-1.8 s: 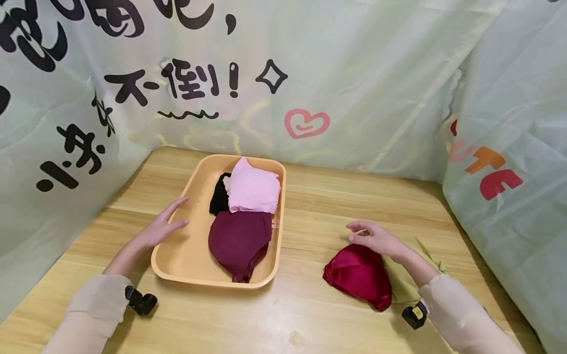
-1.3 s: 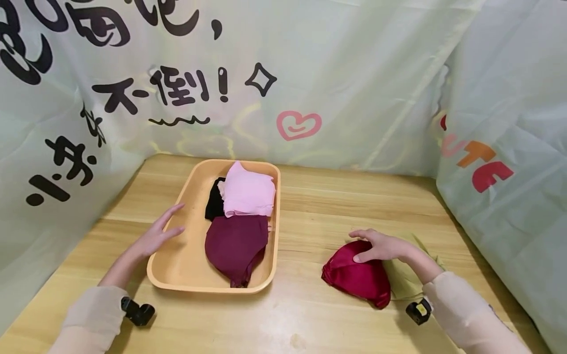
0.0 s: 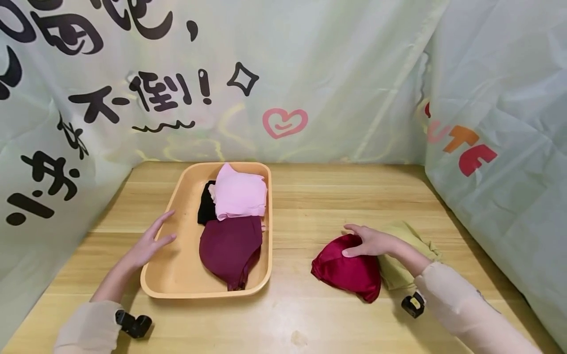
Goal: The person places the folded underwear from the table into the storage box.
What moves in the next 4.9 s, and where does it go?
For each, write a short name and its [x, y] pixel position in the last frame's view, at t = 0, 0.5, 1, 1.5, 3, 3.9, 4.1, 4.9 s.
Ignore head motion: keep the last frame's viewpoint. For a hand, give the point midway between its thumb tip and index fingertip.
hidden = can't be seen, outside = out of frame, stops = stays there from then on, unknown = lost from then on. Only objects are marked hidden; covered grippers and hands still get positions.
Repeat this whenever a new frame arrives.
red satin bra: [347, 266] [345, 268] [342, 260] [335, 249] [308, 214] [251, 221] [241, 225] [229, 243]
right hand: [348, 241] [352, 246] [347, 238] [338, 237] [326, 196] [268, 202] [258, 206] [239, 224]

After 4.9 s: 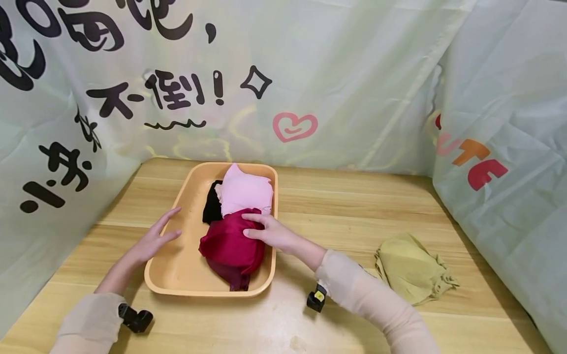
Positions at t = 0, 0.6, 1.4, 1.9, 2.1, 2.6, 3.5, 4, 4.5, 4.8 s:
right hand: [246, 225] [251, 228] [275, 222] [310, 229] [335, 225] [382, 227] [417, 247] [427, 254] [420, 254] [421, 253]

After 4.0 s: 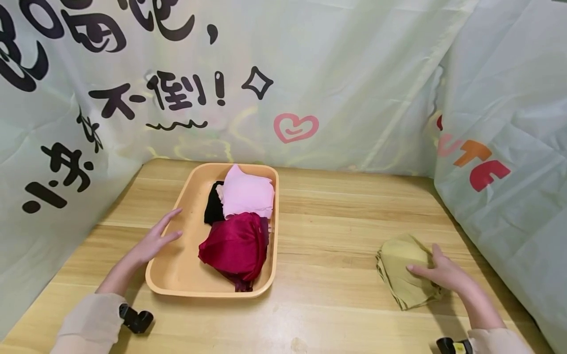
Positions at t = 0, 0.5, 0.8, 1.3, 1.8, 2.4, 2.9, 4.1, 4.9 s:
folded mustard-yellow underwear: [408, 270] [406, 269] [404, 270] [397, 267] [388, 260] [358, 248] [337, 215] [281, 178] [247, 175]
right hand: [429, 255] [422, 255] [423, 254] [426, 255] [418, 250] [384, 228] [362, 199] [303, 164] [265, 163]

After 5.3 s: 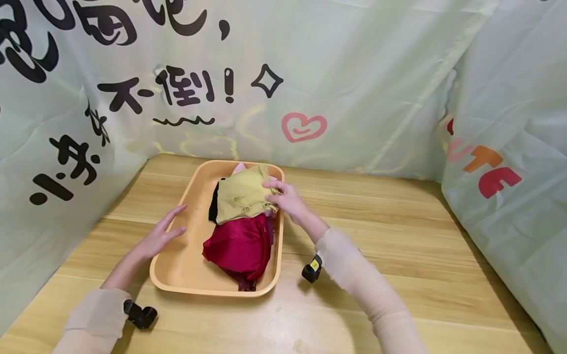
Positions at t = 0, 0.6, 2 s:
right hand: [268, 189] [278, 206] [276, 208]

